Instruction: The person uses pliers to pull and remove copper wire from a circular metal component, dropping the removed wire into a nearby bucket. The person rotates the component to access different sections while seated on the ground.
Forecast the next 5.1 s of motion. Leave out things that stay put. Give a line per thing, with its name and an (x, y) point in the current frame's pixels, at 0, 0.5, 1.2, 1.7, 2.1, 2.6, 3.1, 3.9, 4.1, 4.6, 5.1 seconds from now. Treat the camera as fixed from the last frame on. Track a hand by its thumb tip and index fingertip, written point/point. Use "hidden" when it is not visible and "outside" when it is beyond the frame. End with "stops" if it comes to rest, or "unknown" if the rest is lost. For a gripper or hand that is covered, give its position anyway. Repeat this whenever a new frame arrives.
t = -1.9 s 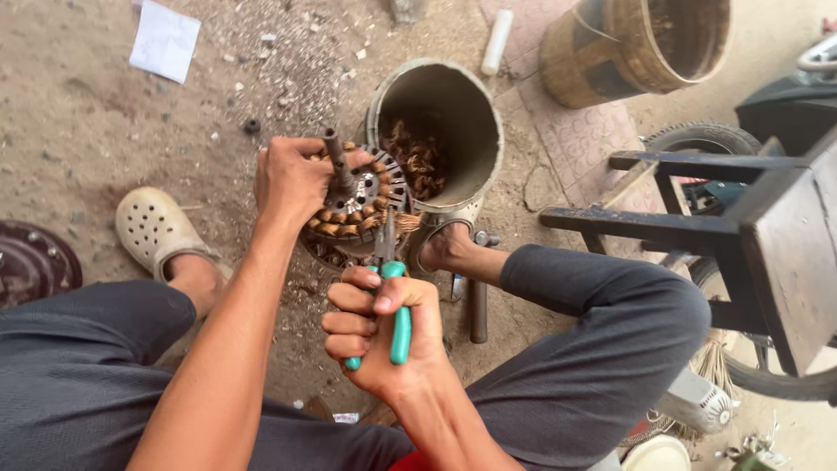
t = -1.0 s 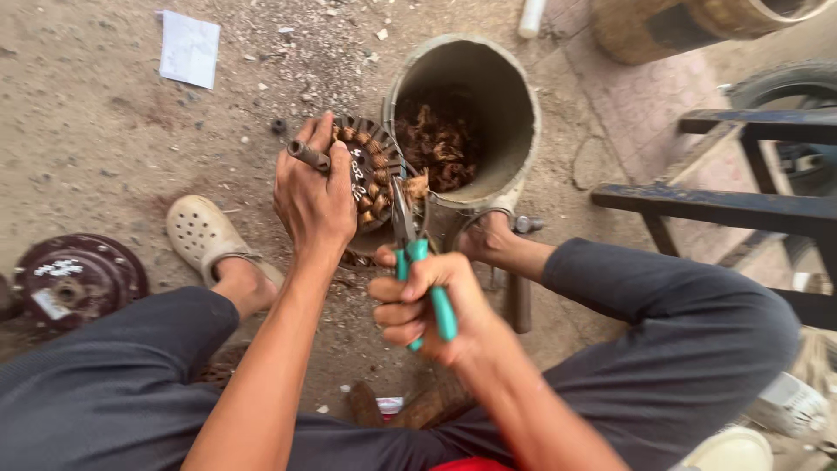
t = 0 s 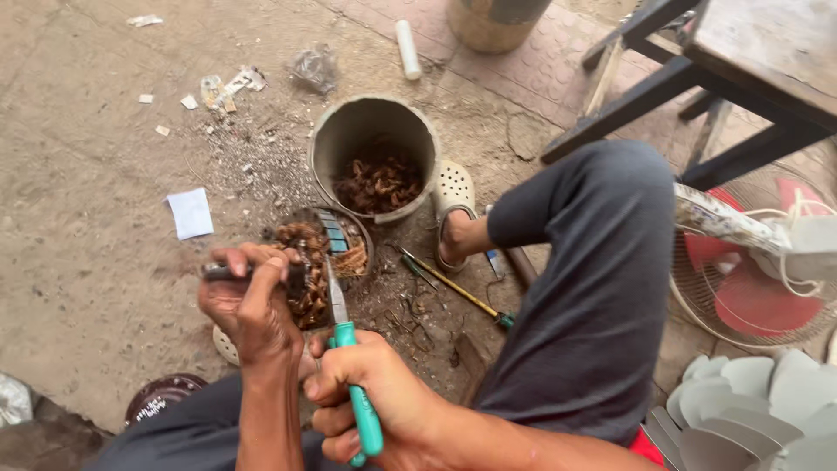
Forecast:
green-handled pliers: (344, 340) (424, 461) (407, 195) (431, 236) (411, 276) (398, 276) (393, 273) (392, 265) (391, 260) (398, 270) (379, 289)
round metal stator with copper coils: (301, 272) (327, 339) (293, 252) (293, 230) (303, 235) (307, 229) (317, 231) stops
copper wire bundle: (349, 260) (296, 297) (394, 137) hidden hidden hidden hidden hidden hidden hidden hidden
left hand: (280, 259)/(246, 267) (273, 336)/(284, 367) (283, 237)/(290, 262) (299, 216)/(300, 234) (253, 212)/(263, 217) (257, 226)/(252, 224) (282, 188)/(247, 195) (293, 192)/(284, 207) stops
right hand: (320, 389)/(321, 353) outside (411, 224)/(399, 206) (430, 258)/(407, 243) (427, 303)/(404, 286) (402, 299)/(397, 291) (395, 289)/(398, 283) (411, 282)/(405, 248) (409, 269)/(397, 244) (407, 282)/(412, 273) (380, 301)/(376, 308)

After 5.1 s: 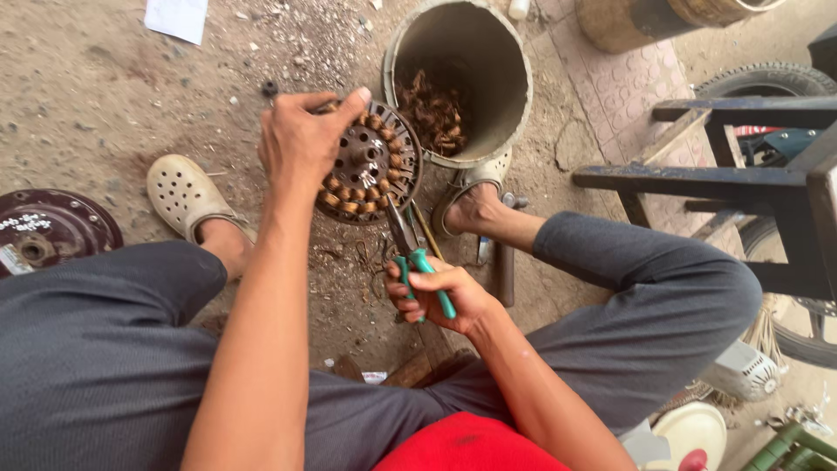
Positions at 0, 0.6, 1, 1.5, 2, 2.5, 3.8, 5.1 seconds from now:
green-handled pliers: (413, 258) (443, 200) (435, 222) (429, 229) (433, 202) (428, 226) (420, 235) (431, 196)
left hand: (362, 98)/(332, 110) (380, 118)/(324, 109) (383, 121)/(323, 103) (384, 117)/(325, 104) (385, 120)/(331, 106) (381, 120)/(333, 113) (383, 112)/(342, 119) (354, 98)/(324, 104)
right hand: (413, 273)/(399, 274) (454, 211)/(460, 198) (431, 243)/(416, 247) (425, 264)/(406, 243) (453, 223)/(444, 180) (435, 268)/(420, 243) (418, 279)/(412, 240) (457, 236)/(437, 176)

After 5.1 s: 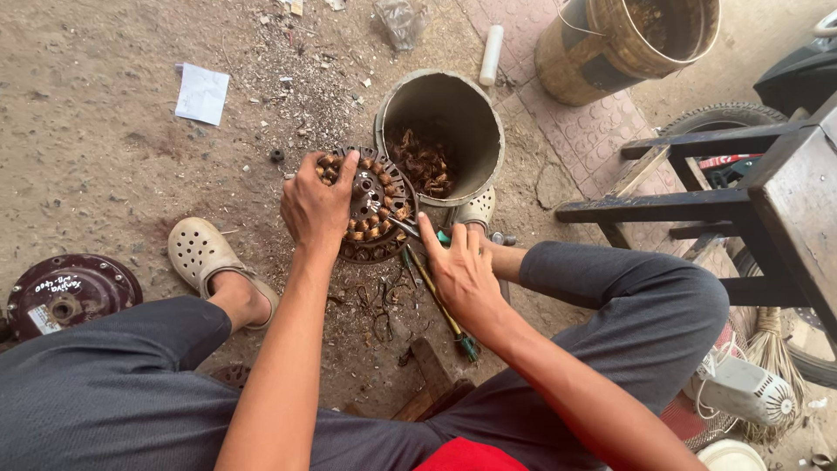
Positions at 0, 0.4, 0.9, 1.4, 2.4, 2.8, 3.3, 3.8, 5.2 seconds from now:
green-handled pliers: (425, 234) (426, 243) (421, 261) (422, 256) (408, 303) (445, 287) (449, 259) (428, 278) (411, 260)
round metal stator with copper coils: (361, 198) (367, 201) (359, 194) (364, 192) (360, 191) (356, 191) (356, 203) (353, 213) (362, 207)
copper wire bundle: (402, 211) (405, 213) (402, 208) (407, 217) (400, 243) (442, 221) hidden hidden hidden
left hand: (353, 154)/(326, 161) (343, 156)/(311, 142) (337, 159)/(313, 147) (345, 166)/(318, 148) (337, 170)/(331, 157) (333, 166)/(333, 163) (336, 163)/(321, 153) (336, 176)/(313, 162) (358, 189)/(325, 160)
right hand: (451, 269)/(428, 216) (442, 266)/(440, 246) (413, 297)/(405, 272) (425, 239)/(417, 224) (393, 311)/(394, 316) (425, 295)/(421, 294) (448, 270)/(437, 256) (416, 293)/(403, 279) (415, 276)/(419, 272)

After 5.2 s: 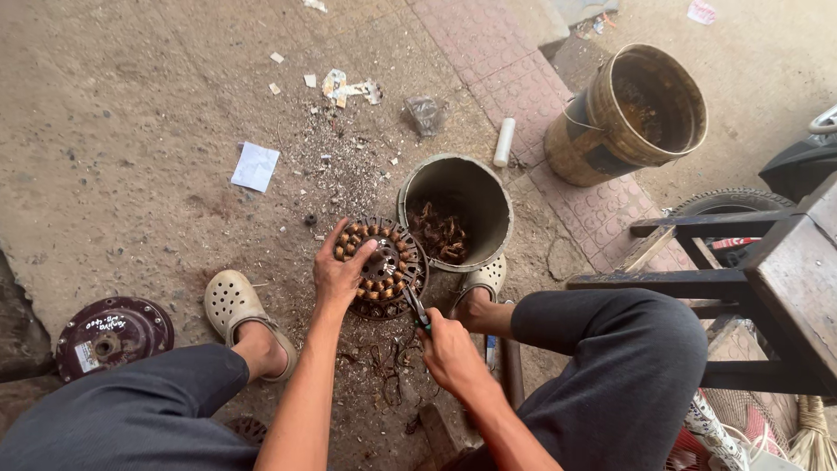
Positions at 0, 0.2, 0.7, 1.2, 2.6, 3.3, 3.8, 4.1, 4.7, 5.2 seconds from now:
green-handled pliers: (420, 314) (417, 322) (418, 315) (418, 325) (435, 321) (428, 324) (435, 305) (436, 314) (434, 313) (434, 290)
left hand: (376, 247)/(348, 220) (377, 245)/(344, 215) (378, 244)/(347, 215) (366, 242)/(339, 216) (375, 232)/(325, 224) (376, 236)/(333, 225) (375, 232)/(343, 228) (375, 233)/(345, 230) (373, 232)/(351, 230) (378, 224)/(332, 224)
right hand: (423, 329)/(427, 326) (415, 329)/(415, 327) (417, 330)/(422, 320) (405, 322)/(404, 348) (423, 348)/(437, 339) (435, 347)/(425, 345) (445, 325)/(450, 307) (426, 335)/(425, 324) (438, 346)/(398, 318) (455, 314)/(444, 281)

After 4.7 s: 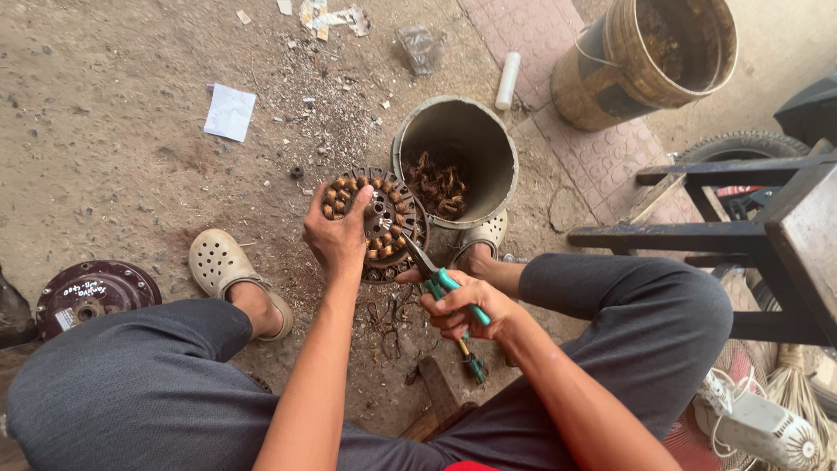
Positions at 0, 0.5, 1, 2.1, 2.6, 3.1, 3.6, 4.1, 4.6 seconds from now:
green-handled pliers: (437, 277) (435, 253) (462, 248) (436, 266) (451, 268) (444, 252) (439, 270) (426, 280) (424, 280)
round metal stator with copper coils: (370, 215) (374, 217) (402, 193) (376, 207) (378, 215) (377, 208) (375, 211) (369, 208) (370, 207)
left hand: (369, 192)/(345, 189) (374, 183)/(324, 182) (396, 172)/(351, 171) (373, 187)/(334, 183) (368, 190)/(349, 195) (364, 182)/(351, 203) (365, 184)/(351, 204) (364, 182)/(346, 201) (363, 174)/(345, 189)
right hand: (443, 311)/(398, 282) (456, 277)/(446, 243) (454, 284)/(463, 232) (433, 287)/(434, 302) (460, 291)/(448, 273) (450, 259)/(464, 256) (440, 298)/(429, 285) (418, 299)/(413, 304) (417, 318)/(404, 290)

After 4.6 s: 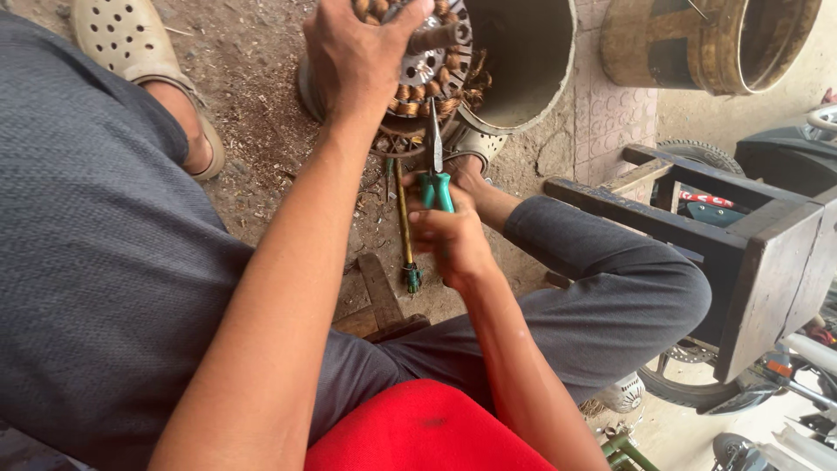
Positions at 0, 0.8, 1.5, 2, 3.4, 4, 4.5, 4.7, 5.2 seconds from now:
green-handled pliers: (437, 177) (461, 201) (480, 202) (453, 204) (443, 193) (451, 179) (452, 169) (464, 173) (462, 212)
round metal stator with copper coils: (407, 50) (410, 47) (424, 92) (413, 86) (411, 87) (424, 108) (430, 112) (433, 108) (444, 108)
left hand: outside/(384, 4) (433, 7)/outside (435, 56)/(404, 28) (428, 49)/(401, 23) (403, 50)/(372, 10) (446, 107)/(472, 46) (448, 85)/(475, 42) (451, 81)/(472, 45) (463, 86)/(484, 51)
right hand: (414, 218)/(404, 179) (444, 230)/(443, 210) (512, 219)/(426, 203) (439, 248)/(411, 210) (432, 232)/(434, 224) (465, 216)/(459, 201) (469, 212)/(472, 140) (473, 206)/(480, 166) (463, 226)/(428, 225)

